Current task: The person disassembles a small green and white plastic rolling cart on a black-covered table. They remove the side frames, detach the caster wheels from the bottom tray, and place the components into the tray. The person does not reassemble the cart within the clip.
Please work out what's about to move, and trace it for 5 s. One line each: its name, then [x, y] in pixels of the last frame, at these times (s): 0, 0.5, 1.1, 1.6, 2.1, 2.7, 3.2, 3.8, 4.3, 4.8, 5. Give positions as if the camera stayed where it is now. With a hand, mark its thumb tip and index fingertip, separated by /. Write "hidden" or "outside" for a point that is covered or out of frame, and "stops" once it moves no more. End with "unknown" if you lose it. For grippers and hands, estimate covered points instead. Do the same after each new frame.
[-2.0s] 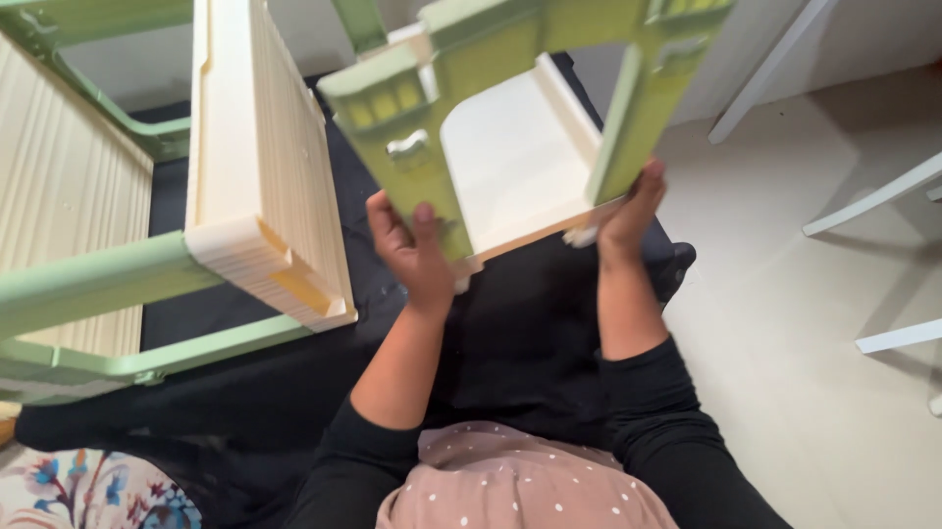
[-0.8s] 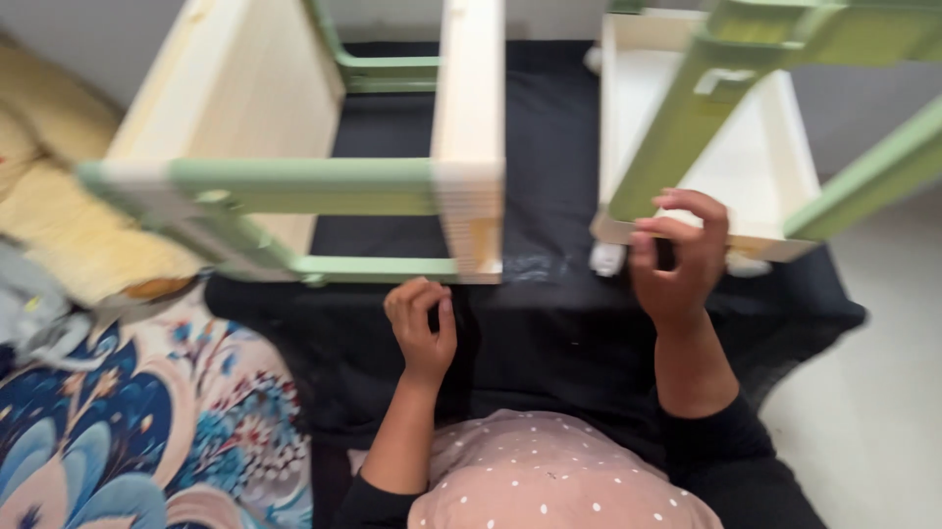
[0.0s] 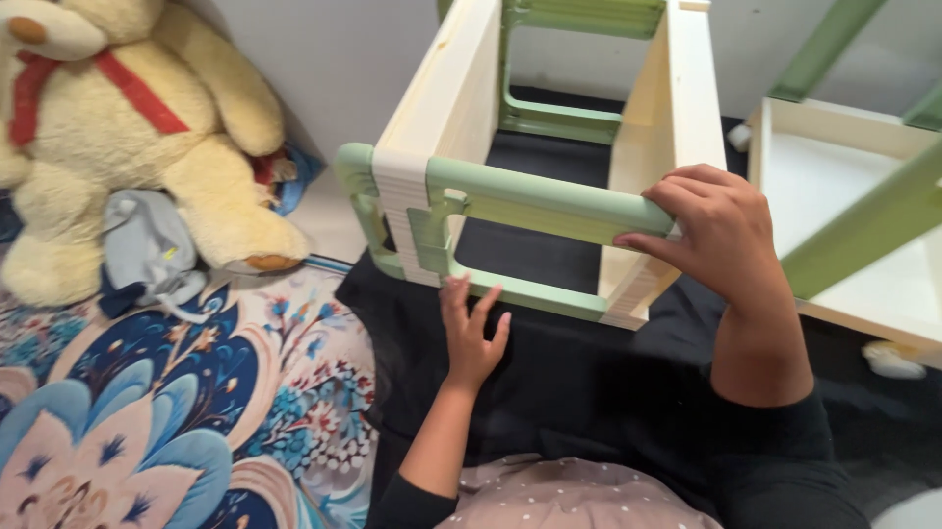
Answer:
cream tray with caster wheels: [846, 213] [846, 213] [846, 213] [846, 213] [846, 213] [846, 213] [869, 239] [743, 210] [727, 211] [692, 201] [692, 201]
two-tier green and cream cart section: [537, 154] [558, 148] [485, 98] [477, 130] [476, 116] [509, 103] stops
green L-shaped side frame leg: outside outside outside outside outside outside outside outside outside [890, 215] [893, 210]
green L-shaped side frame leg: [880, 220] [880, 220] [880, 220] [880, 220] [880, 220] [880, 220] [853, 200] [699, 182] [696, 174] [655, 171] [655, 171]
green L-shaped side frame leg: [927, 106] [927, 106] [927, 106] [927, 106] [927, 106] [927, 106] outside [914, 43] hidden hidden hidden
green L-shaped side frame leg: [827, 47] [827, 47] [827, 47] [827, 47] [827, 47] [827, 47] [872, 11] [711, 33] [708, 54] [680, 52] [668, 52]
left hand: [508, 315]/[492, 286] [526, 268]/[480, 242] [430, 188]/[358, 141] [419, 197]/[367, 150] [422, 163]/[363, 133] [688, 295]/[671, 244] [762, 295]/[740, 241] [652, 261]/[636, 234] [653, 282]/[626, 256] [782, 307]/[791, 264] [783, 305]/[784, 268]
right hand: [617, 242]/[652, 205] [702, 258]/[748, 230] [565, 230]/[583, 209] [550, 247]/[562, 219] [551, 245]/[571, 196] [813, 337]/[840, 334] [875, 342]/[938, 322] [794, 303]/[828, 277] [812, 310]/[834, 281] [790, 312]/[791, 287] [792, 311]/[793, 286]

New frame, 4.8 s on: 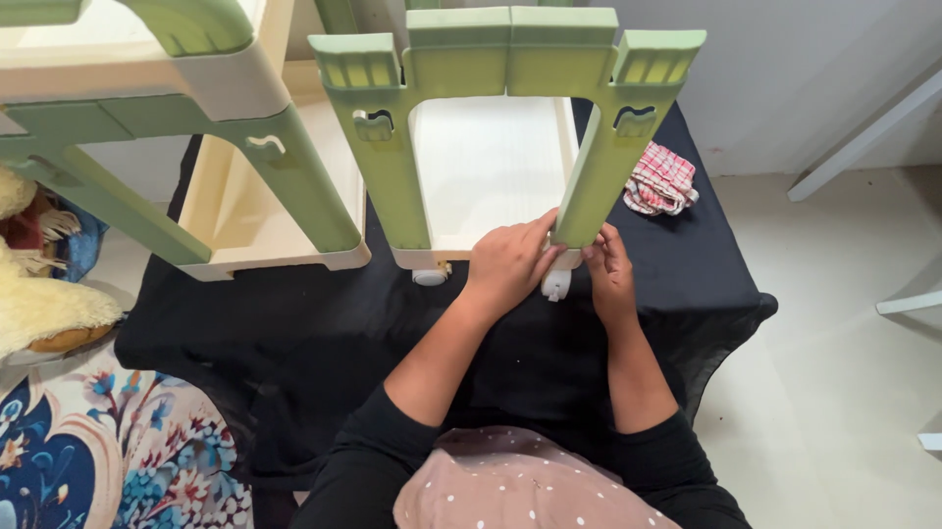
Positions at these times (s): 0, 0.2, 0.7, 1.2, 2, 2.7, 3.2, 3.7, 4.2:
green L-shaped side frame leg: [618, 140] [621, 135] [623, 130] [595, 97] [556, 100] [670, 108] [647, 148] [639, 162] [650, 154]
red and white checkered cloth: [661, 179] [661, 179] [661, 179] [661, 179] [661, 179] [655, 152] [779, 243] [758, 251] [766, 262]
left hand: [563, 247]/[557, 205] [565, 245]/[556, 210] [566, 244]/[556, 208] [558, 221]/[552, 173] [555, 189]/[558, 171] [675, 194]/[675, 173] [648, 217]/[646, 201] [629, 212]/[614, 195] [651, 234]/[659, 200]
right hand: [587, 245]/[585, 221] [588, 243]/[588, 219] [589, 244]/[591, 218] [584, 222]/[593, 200] [578, 194]/[580, 182] [677, 187]/[677, 179] [787, 310]/[797, 280] [726, 302]/[733, 270] [660, 258]/[669, 237]

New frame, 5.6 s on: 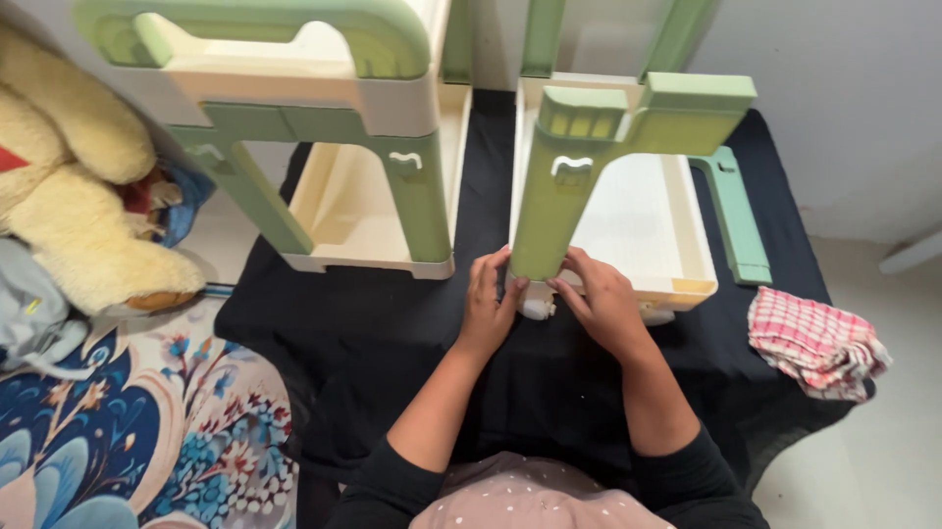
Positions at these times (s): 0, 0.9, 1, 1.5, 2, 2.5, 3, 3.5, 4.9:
cream tray with caster wheels: [615, 198] [615, 198] [615, 198] [615, 198] [615, 198] [615, 198] [615, 198] [609, 182] [625, 220]
green L-shaped side frame leg: [559, 191] [557, 182] [559, 183] [552, 147] [809, 123] [735, 204] [727, 191] [748, 208] [748, 208]
green L-shaped side frame leg: [680, 37] [680, 37] [680, 37] [680, 37] [680, 37] [680, 37] [680, 37] [668, 44] [776, 71]
green L-shaped side frame leg: [543, 37] [543, 37] [543, 37] [543, 37] [543, 37] [543, 37] [543, 37] [535, 36] [625, 48]
left hand: [524, 277]/[510, 252] [527, 278]/[514, 249] [528, 278]/[515, 248] [532, 277]/[511, 237] [536, 282]/[539, 268] [532, 280]/[535, 269] [537, 284]/[535, 267] [546, 287]/[532, 255] [678, 372]/[641, 340]
right hand: [552, 280]/[556, 248] [548, 279]/[553, 251] [548, 279]/[554, 250] [554, 270]/[559, 239] [760, 231]/[751, 208] [767, 261]/[759, 263] [712, 252]/[736, 221] [695, 266]/[701, 236] [682, 278]/[703, 247]

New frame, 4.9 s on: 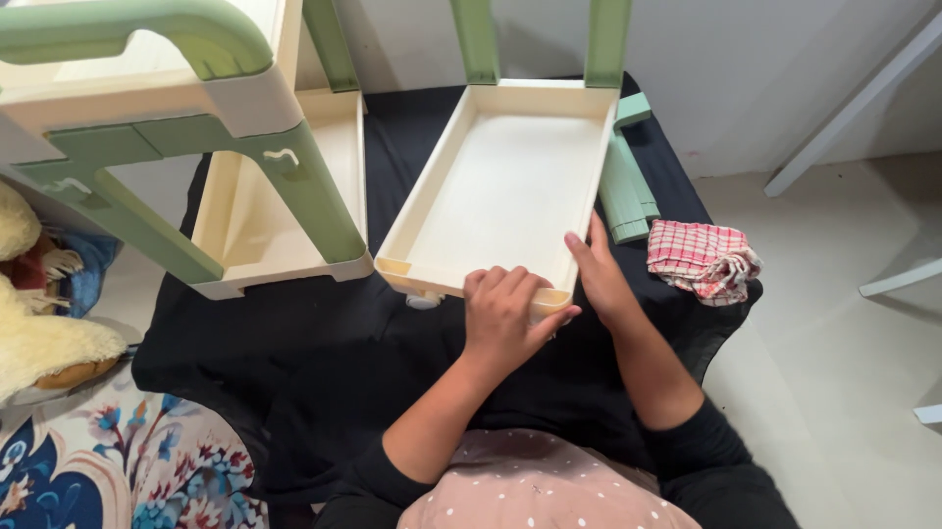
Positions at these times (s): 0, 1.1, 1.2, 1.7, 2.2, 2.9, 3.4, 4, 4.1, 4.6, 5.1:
cream tray with caster wheels: [508, 191] [530, 194] [547, 191] [488, 180] [492, 178] [470, 152] stops
green L-shaped side frame leg: [608, 40] [759, 82] [806, 102] [605, 159] [497, 167] [439, 136] [434, 127] [445, 136] [441, 144] [728, 99] [631, 173]
green L-shaped side frame leg: [475, 40] [605, 40] [676, 56] [693, 104] [656, 115] [577, 115] stops
left hand: [576, 311]/[541, 292] [458, 328]/[431, 316] [434, 287]/[414, 277] [568, 316]/[547, 250] [487, 273]/[486, 237] [434, 234]/[423, 215] [436, 237]/[420, 215] [444, 248]/[423, 221] [446, 249]/[428, 228] [437, 238]/[426, 240] [419, 232]/[415, 241]
right hand: [572, 233]/[587, 202] [734, 93]/[730, 64] [752, 141]/[760, 107] [540, 235]/[606, 188] [494, 254]/[507, 211] [457, 236]/[458, 217] [454, 233]/[455, 217] [420, 253]/[465, 186] [406, 249]/[464, 185] [629, 211]/[721, 171] [618, 213]/[636, 183]

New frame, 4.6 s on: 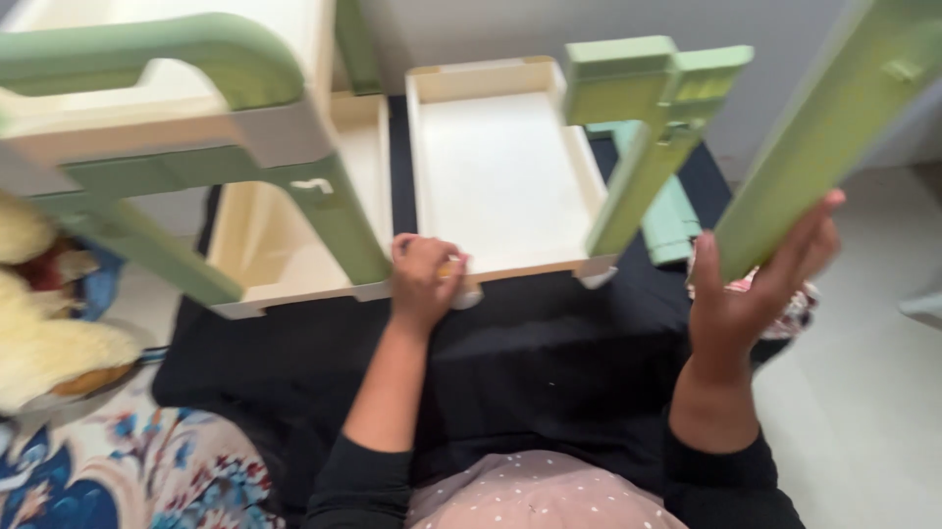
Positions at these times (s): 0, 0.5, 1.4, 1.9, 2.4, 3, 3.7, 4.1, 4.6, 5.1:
green L-shaped side frame leg: [832, 125] [671, 184] stops
green L-shaped side frame leg: [658, 150] [658, 150] [658, 150] [658, 150] [658, 150] [626, 160] [636, 116] [764, 123] [715, 152] [710, 153]
left hand: [466, 254]/[454, 256] [448, 248]/[442, 257] [448, 249]/[444, 257] [448, 248]/[444, 255] [464, 246]/[464, 234] [565, 254]/[556, 228] [582, 234]/[569, 200] [727, 268]/[716, 217] [664, 268]/[656, 209] [683, 252]/[663, 196]
right hand: [689, 239]/[805, 202] [654, 225]/[677, 193] [804, 292]/[814, 277] [804, 268]/[833, 238] [622, 233]/[622, 201] [589, 250]/[588, 233] [607, 230]/[623, 187] [707, 214]/[745, 181] [702, 220]/[721, 202] [696, 220]/[714, 194]

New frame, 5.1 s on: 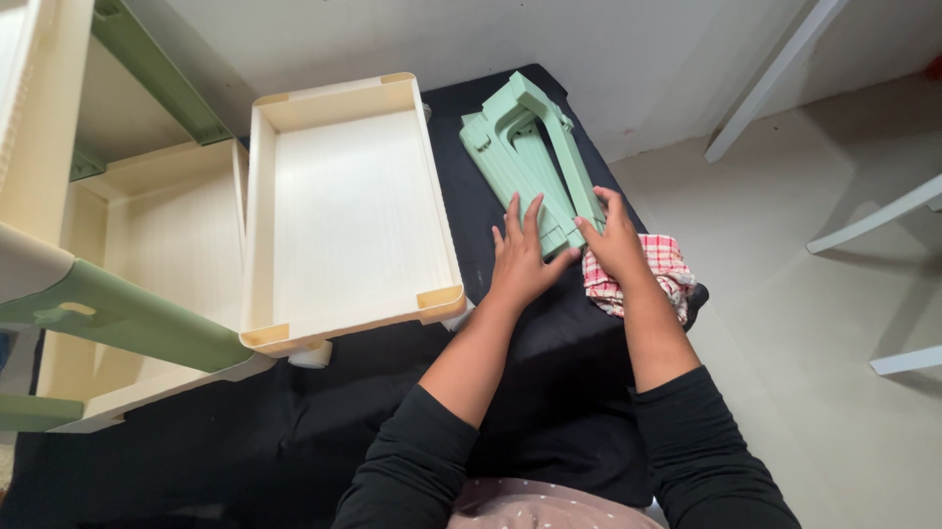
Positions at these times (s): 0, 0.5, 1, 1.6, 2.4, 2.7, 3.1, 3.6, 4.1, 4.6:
cream tray with caster wheels: [350, 213] [350, 213] [350, 213] [326, 219] [304, 217] [306, 219] [350, 224] [344, 259] [326, 280] [326, 280]
green L-shaped side frame leg: [567, 154] [569, 151] [551, 159] [541, 177] stops
left hand: [569, 255]/[539, 202] [558, 243]/[548, 225] [531, 309]/[529, 289] [396, 319]/[376, 296] [349, 292]/[330, 280] [278, 303]/[305, 265] [336, 328]/[344, 293] [366, 381]/[407, 367] [443, 391]/[428, 348] [450, 382]/[443, 335]
right hand: [579, 219]/[594, 190] [583, 214]/[600, 185] [575, 215]/[590, 192] [435, 317]/[434, 273] [471, 315]/[500, 271] [440, 362]/[469, 284] [479, 305]/[520, 258] [476, 317]/[493, 288] [453, 357]/[464, 322] [473, 380]/[477, 322]

